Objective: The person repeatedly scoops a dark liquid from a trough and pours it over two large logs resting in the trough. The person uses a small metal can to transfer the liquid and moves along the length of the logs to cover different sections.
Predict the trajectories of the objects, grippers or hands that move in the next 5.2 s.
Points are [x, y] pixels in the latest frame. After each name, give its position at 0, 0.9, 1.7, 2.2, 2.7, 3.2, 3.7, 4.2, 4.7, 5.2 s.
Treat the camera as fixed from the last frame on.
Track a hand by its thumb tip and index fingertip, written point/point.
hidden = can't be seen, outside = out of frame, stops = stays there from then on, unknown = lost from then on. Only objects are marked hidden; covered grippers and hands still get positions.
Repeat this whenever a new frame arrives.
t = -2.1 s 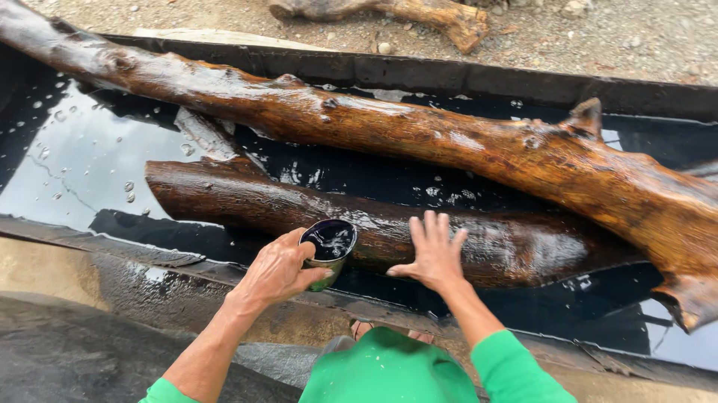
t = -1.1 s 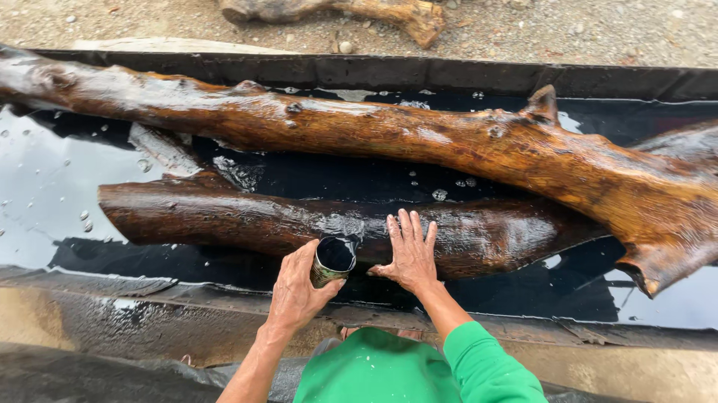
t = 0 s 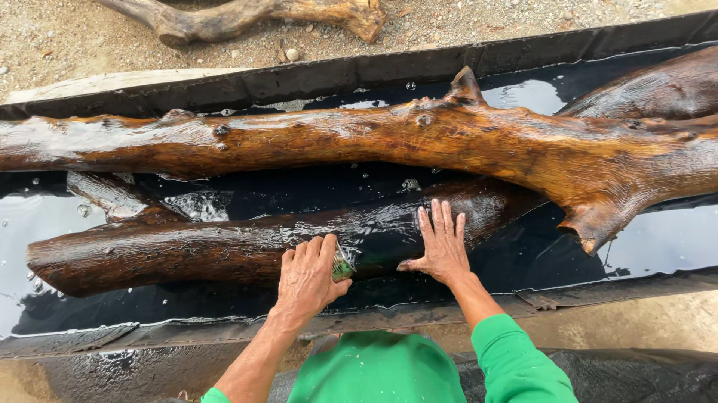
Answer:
small metal can: [338, 262] [284, 200] [295, 189] [318, 187] [345, 216] [361, 229] [345, 236] [434, 203] [387, 199] [325, 193]
left hand: [354, 282]/[337, 227] [308, 216]/[307, 154] [315, 204]/[309, 145] [339, 202]/[330, 144] [354, 234]/[358, 172] [359, 249]/[375, 194] [349, 258]/[361, 201] [433, 225]/[449, 171] [395, 218]/[397, 162] [336, 207]/[336, 156]

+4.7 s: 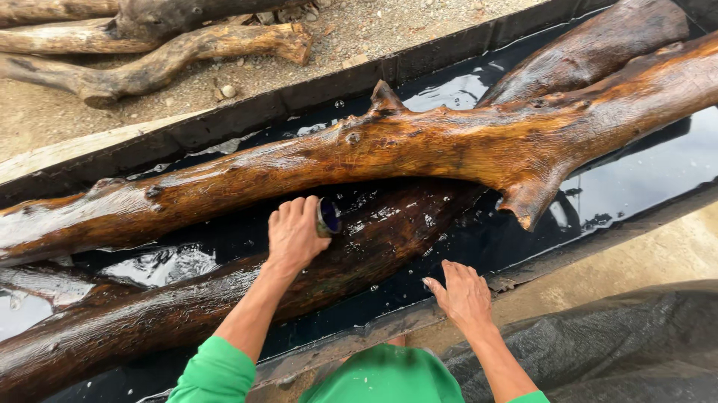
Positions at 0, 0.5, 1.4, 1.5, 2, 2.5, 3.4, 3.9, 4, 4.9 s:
small metal can: [322, 218] [262, 226] [278, 217] [276, 218] [312, 249] [423, 184] [246, 221] [240, 222] [243, 220] [238, 160]
left hand: [335, 235]/[323, 182] [277, 237]/[264, 189] [302, 223]/[272, 172] [303, 223]/[266, 174] [329, 266]/[302, 229] [454, 183]/[418, 153] [260, 234]/[244, 190] [265, 224]/[254, 177] [274, 225]/[259, 177] [259, 177]/[235, 125]
right hand: [415, 268]/[439, 244] [406, 262]/[422, 249] [421, 258]/[431, 251] [422, 259]/[432, 254] [426, 257]/[434, 252] [425, 247]/[436, 242] [419, 247]/[426, 243] [422, 248]/[429, 245] stops

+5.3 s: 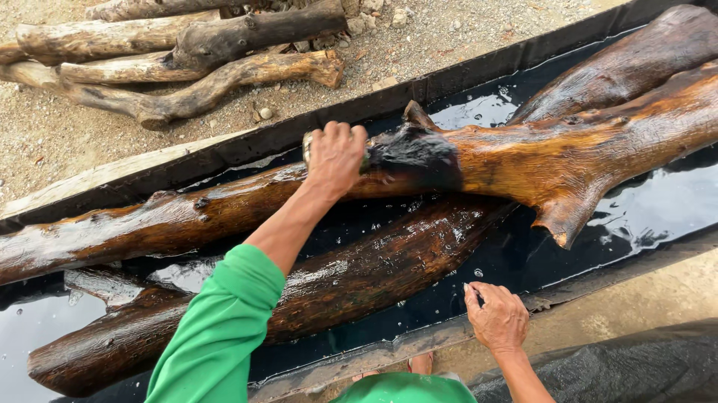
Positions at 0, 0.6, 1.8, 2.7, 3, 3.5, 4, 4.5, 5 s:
small metal can: [337, 153] [398, 144] [273, 253] [295, 247] [331, 230] [500, 167] [656, 95] [689, 101] [486, 258]
left hand: [356, 151]/[362, 122] [406, 170]/[403, 108] [300, 240]/[294, 206] [316, 256]/[295, 207] [346, 246]/[322, 196] [497, 191]/[496, 138] [671, 128]/[687, 65] [686, 136]/[695, 61] [505, 279]/[471, 227]
right hand: [456, 265]/[463, 263] [455, 268]/[461, 265] [453, 277]/[461, 276] [463, 283]/[469, 282] [464, 285]/[470, 284] [462, 291]/[472, 294] [473, 295]/[484, 293] [475, 294]/[485, 297] [456, 299]/[468, 304]

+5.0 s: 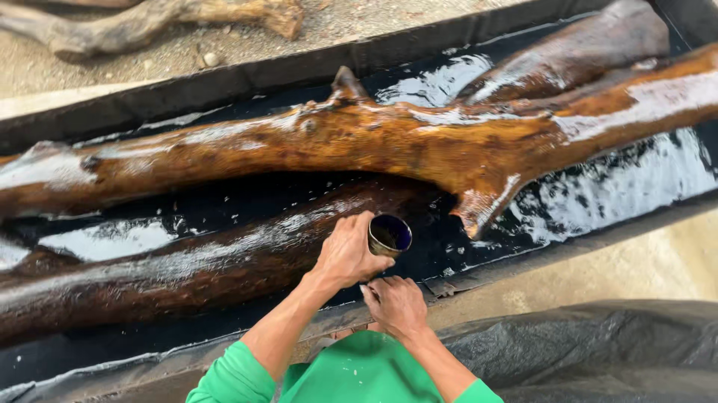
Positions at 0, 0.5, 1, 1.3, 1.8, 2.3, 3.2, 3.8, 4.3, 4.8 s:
small metal can: [386, 238] [425, 265] [448, 258] [453, 254] [443, 257] [438, 230] [476, 176] [481, 201] [482, 195] [437, 162]
left hand: [400, 261]/[377, 204] [453, 277]/[423, 230] [479, 268]/[450, 223] [480, 266]/[453, 222] [463, 277]/[432, 227] [450, 255]/[432, 200] [501, 202]/[484, 139] [522, 215]/[500, 149] [506, 226]/[504, 155] [470, 197]/[474, 125]
right hand: [354, 278]/[366, 284] [479, 255]/[483, 259] [493, 238]/[494, 245] [492, 243]/[493, 246] [496, 246]/[496, 248] [498, 243]/[505, 234] [470, 242]/[514, 215] [479, 239]/[517, 212] [485, 243]/[506, 218] [483, 245]/[497, 226]

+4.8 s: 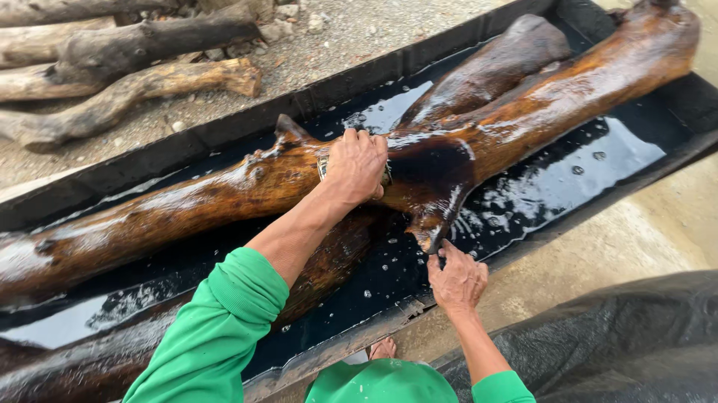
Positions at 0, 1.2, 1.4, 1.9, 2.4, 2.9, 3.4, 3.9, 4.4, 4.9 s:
small metal can: [357, 170] [362, 278] [345, 277] [356, 286] [357, 280] [364, 293] [375, 284] [381, 279] [429, 272] [524, 214]
left hand: [394, 196]/[380, 131] [388, 278]/[357, 238] [367, 283]/[333, 238] [378, 299]/[333, 262] [409, 289]/[376, 258] [386, 296]/[346, 269] [396, 284]/[346, 262] [404, 272]/[344, 251] [454, 288]/[398, 257] [539, 237]/[503, 186]
right hand: [426, 241]/[436, 221] [430, 246]/[436, 232] [432, 248]/[439, 235] [453, 251]/[462, 230] [509, 213]/[515, 210] [498, 223]/[504, 220] [493, 224]/[496, 225] [488, 227]/[493, 227] [492, 226]/[494, 218] [532, 209]/[525, 183]

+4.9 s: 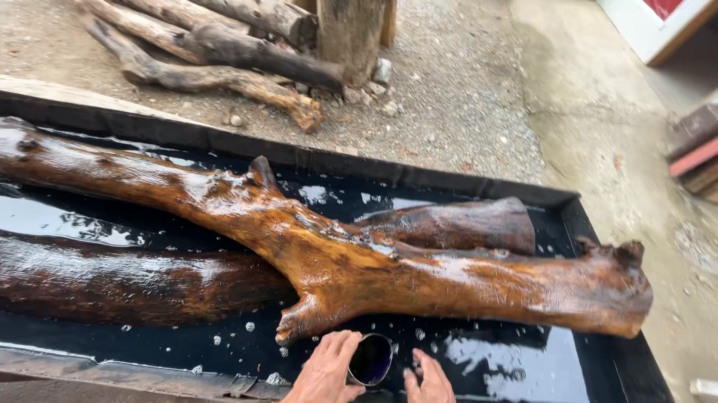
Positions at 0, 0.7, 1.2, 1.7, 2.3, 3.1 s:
small metal can: [369, 359] [346, 344] [326, 349] [341, 351] [356, 359] [390, 343]
left hand: [369, 391]/[367, 322] [372, 355]/[378, 303] [386, 315]/[383, 292] [361, 345]/[368, 308] [372, 384]/[364, 321] [397, 359]/[378, 303]
right hand: [401, 363]/[412, 336] [356, 361]/[344, 327] [307, 349]/[300, 335] [330, 352]/[319, 347] [343, 344]/[349, 343] [365, 358]/[377, 365]

